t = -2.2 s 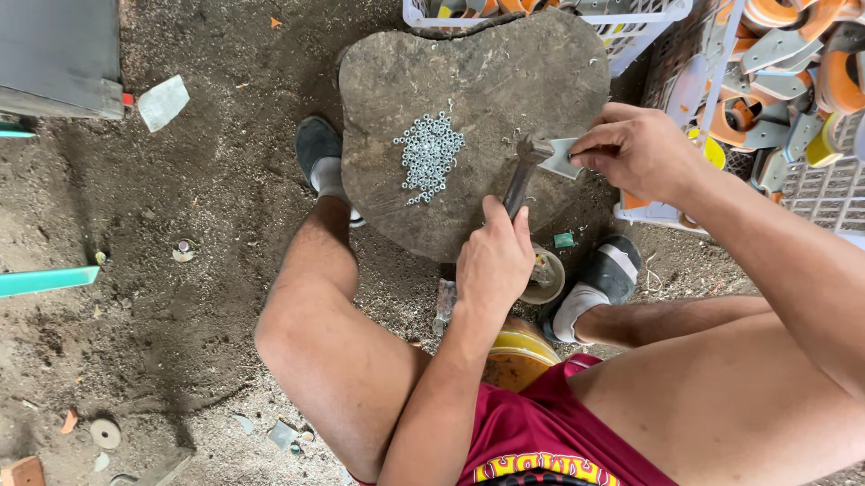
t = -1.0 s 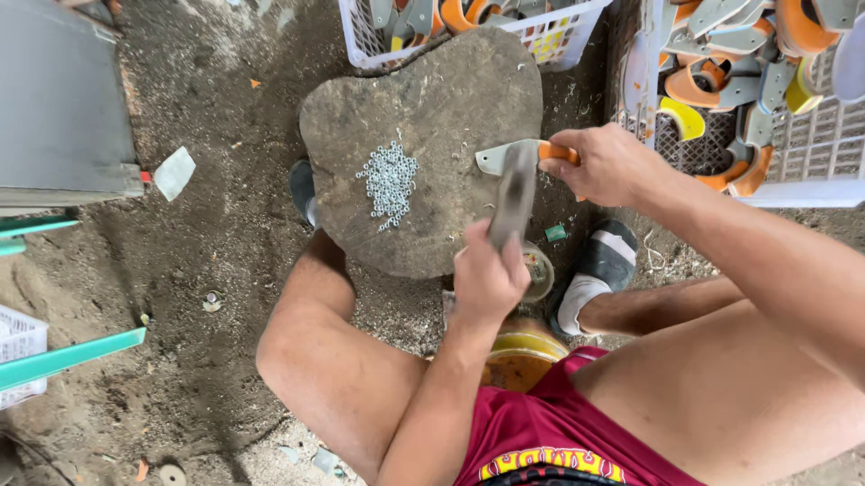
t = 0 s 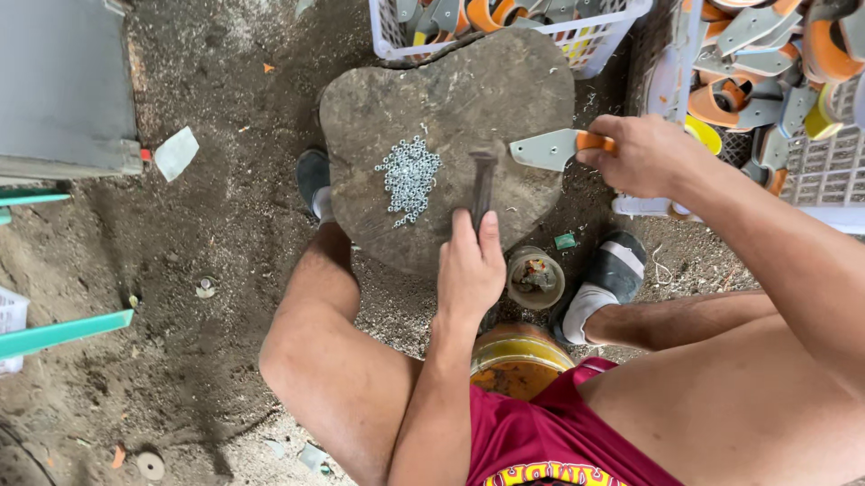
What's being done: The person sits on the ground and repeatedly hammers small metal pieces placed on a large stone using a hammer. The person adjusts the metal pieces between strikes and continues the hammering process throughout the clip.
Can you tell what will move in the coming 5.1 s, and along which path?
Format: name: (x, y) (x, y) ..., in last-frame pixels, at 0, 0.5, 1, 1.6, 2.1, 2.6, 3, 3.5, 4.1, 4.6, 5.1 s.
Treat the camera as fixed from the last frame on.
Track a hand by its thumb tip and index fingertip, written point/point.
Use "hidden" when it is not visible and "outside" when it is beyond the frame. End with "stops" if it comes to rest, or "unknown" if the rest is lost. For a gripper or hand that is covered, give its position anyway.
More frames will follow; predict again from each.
metal hammer: (482, 186) (501, 179) (504, 178) (502, 175) (500, 174) (502, 175) (497, 175) (528, 166) (449, 233) (487, 197) (491, 201)
metal plate with curved orange piece: (568, 146) (559, 154) (452, 169) (452, 169) (487, 163) (499, 160) (509, 150) (575, 147) (583, 139) (611, 153) hidden
left hand: (493, 214)/(485, 220) (505, 211)/(486, 215) (509, 209)/(491, 218) (505, 210)/(489, 217) (505, 209)/(486, 214) (507, 210)/(483, 209) (503, 211)/(483, 214) (518, 243)/(508, 227) (515, 240)/(505, 218) (500, 223)/(489, 234) (502, 227)/(486, 233)
right hand: (583, 158)/(594, 141) (577, 145)/(586, 109) (426, 134)/(414, 127) (484, 87)/(483, 76) (541, 156)/(535, 144) (539, 156)/(533, 144) (550, 160)/(542, 128) (561, 176)/(561, 138) (565, 172)/(559, 130) (587, 190)/(564, 139) (764, 47)/(756, 28)

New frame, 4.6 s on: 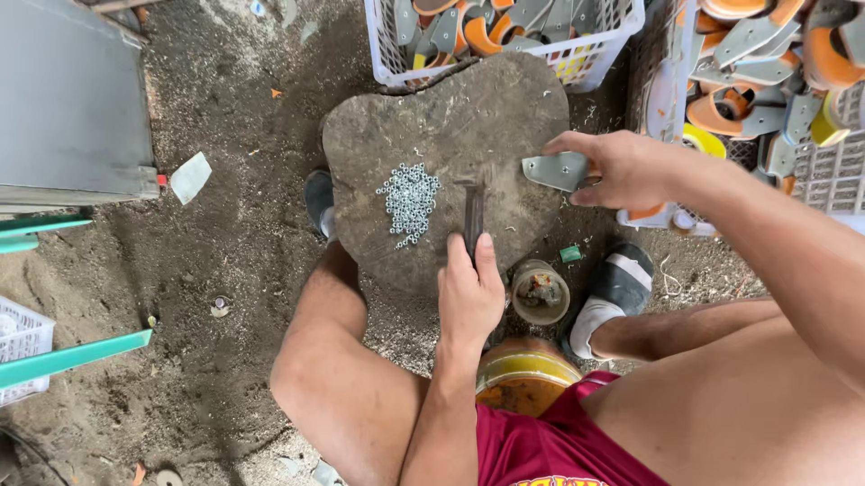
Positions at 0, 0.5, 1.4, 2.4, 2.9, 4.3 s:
metal plate with curved orange piece: hidden hidden (761, 96) (546, 173) (515, 185) (550, 179)
right hand: (573, 200)/(548, 151) (741, 53)/(733, 34) (771, 133)/(748, 111) (572, 188)/(560, 154) (514, 189)/(506, 170) (497, 113)/(487, 103)

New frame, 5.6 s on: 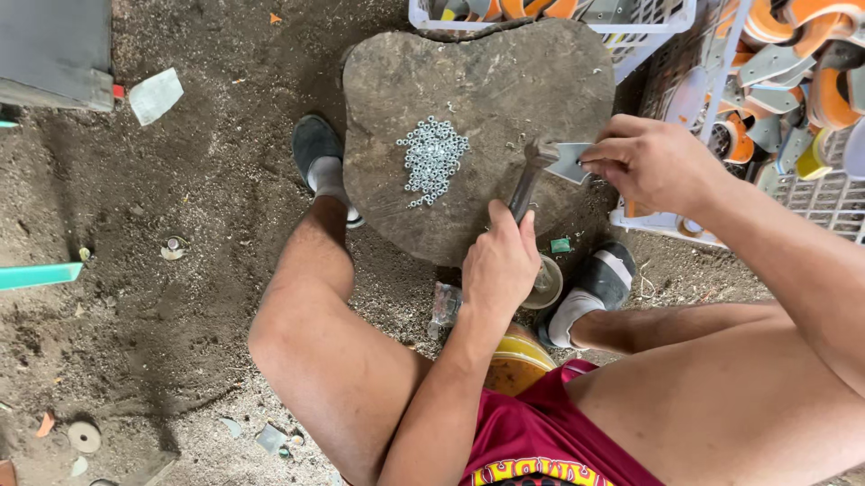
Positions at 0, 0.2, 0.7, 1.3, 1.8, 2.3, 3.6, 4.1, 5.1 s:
metal hammer: (527, 178) (529, 181) (527, 183) (527, 185) (533, 192) (595, 197) (530, 189) stops
metal plate with curved orange piece: (589, 165) (592, 168) (593, 167) (594, 171) (590, 169) (597, 169) (611, 167) (568, 177) (572, 173)
left hand: (530, 215)/(504, 217) (531, 217)/(504, 217) (530, 218)/(504, 219) (530, 220)/(503, 219) (541, 223)/(519, 225) (590, 224)/(560, 215) (533, 219)/(509, 221) stops
right hand: (601, 174)/(588, 160) (602, 178)/(584, 162) (590, 179)/(582, 163) (592, 181)/(587, 159) (597, 181)/(604, 178) (616, 184)/(615, 171) (596, 147)/(600, 115) (457, 129)/(448, 126) (571, 175)/(566, 161)

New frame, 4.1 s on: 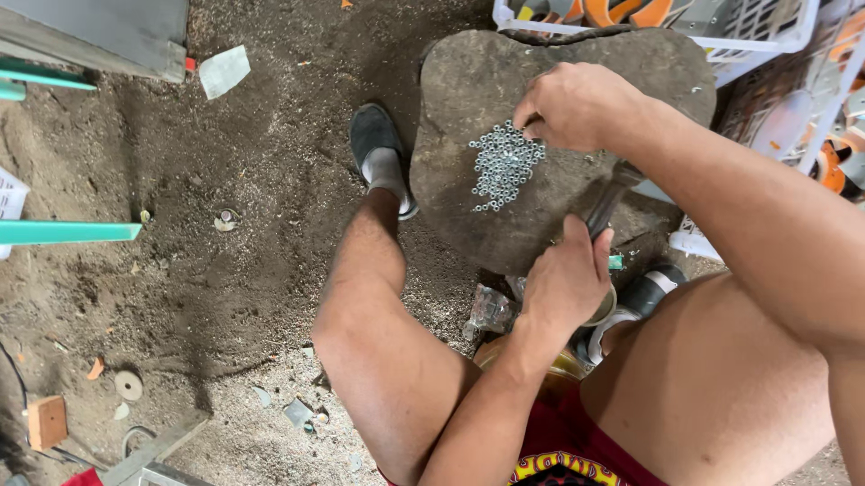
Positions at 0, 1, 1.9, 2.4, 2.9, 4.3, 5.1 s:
metal hammer: (608, 200) (604, 197) (598, 201) (616, 270) (628, 257) (590, 212) (600, 201)
metal plate with curved orange piece: (655, 192) (660, 187) (674, 183) (674, 186) (682, 189) hidden hidden
metal plate with curved yellow piece: (784, 186) (784, 186) (784, 186) (784, 186) (784, 186) (750, 225) (720, 164)
left hand: (607, 233)/(580, 238) (604, 232)/(576, 235) (602, 232)/(577, 233) (647, 260)/(630, 239) (660, 261)/(631, 257) (600, 239)/(572, 232) (606, 236)/(586, 242)
right hand: (534, 131)/(524, 127) (656, 189)/(651, 174) (655, 214)/(657, 163) (660, 216)/(659, 168) (665, 217)/(661, 169) (729, 217)/(724, 208) (739, 179)/(748, 147)

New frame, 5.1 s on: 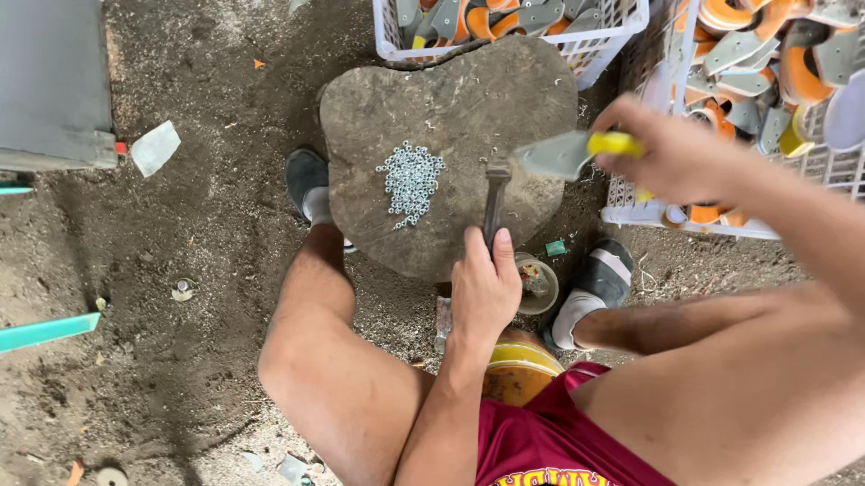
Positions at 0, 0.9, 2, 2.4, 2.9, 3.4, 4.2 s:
metal hammer: (495, 200) (508, 206) (503, 202) (506, 203) (505, 206) (526, 255) (515, 206)
metal plate with curved yellow piece: (589, 149) (545, 192) (559, 180) (559, 176) (562, 171) (564, 171) (574, 168)
left hand: (505, 231)/(494, 239) (512, 237)/(491, 246) (509, 235)/(489, 241) (511, 238)/(489, 240) (511, 236)/(490, 240) (552, 246)/(527, 233) (525, 239)/(510, 237)
right hand: (611, 158)/(614, 128) (450, 156)/(440, 149) (566, 182)/(553, 168) (562, 184)/(551, 173) (572, 181)/(574, 155) (579, 178)/(582, 168) (590, 174)/(594, 162)

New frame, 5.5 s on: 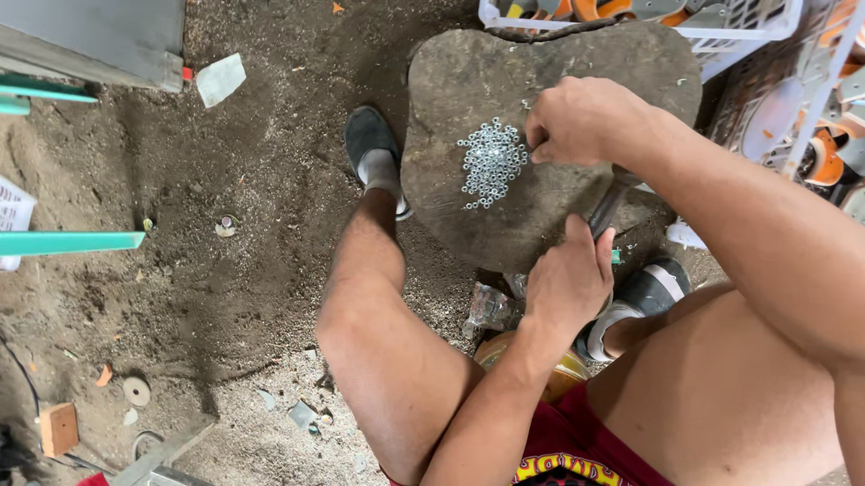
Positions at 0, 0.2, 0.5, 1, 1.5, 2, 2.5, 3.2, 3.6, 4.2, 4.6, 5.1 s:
metal hammer: (611, 201) (606, 204) (612, 196) (608, 197) (608, 196) (608, 197) (610, 204) (654, 194) (639, 197) (595, 211) (584, 216) (588, 214)
metal plate with curved yellow piece: (646, 188) (646, 188) (646, 188) (665, 187) (661, 184) (667, 179) (695, 185) (709, 186) (719, 177) outside stops
left hand: (609, 232)/(580, 238) (610, 231)/(582, 239) (609, 234)/(580, 240) (608, 233)/(577, 233) (607, 235)/(579, 234) (607, 236)/(577, 232) (613, 235)/(587, 238) (647, 264)/(619, 240) (634, 238)/(612, 234) (605, 241)/(580, 247) (600, 239)/(571, 240) (599, 239)/(577, 243)
right hand: (542, 159)/(539, 146) (541, 156)/(537, 146) (642, 120)/(638, 109) (659, 184)/(650, 169) (650, 189)/(646, 169) (647, 191)/(648, 167) (668, 214)/(683, 155) (678, 212)/(693, 154) (681, 211)/(694, 153) (793, 91)/(812, 56) outside (824, 202)/(834, 152)

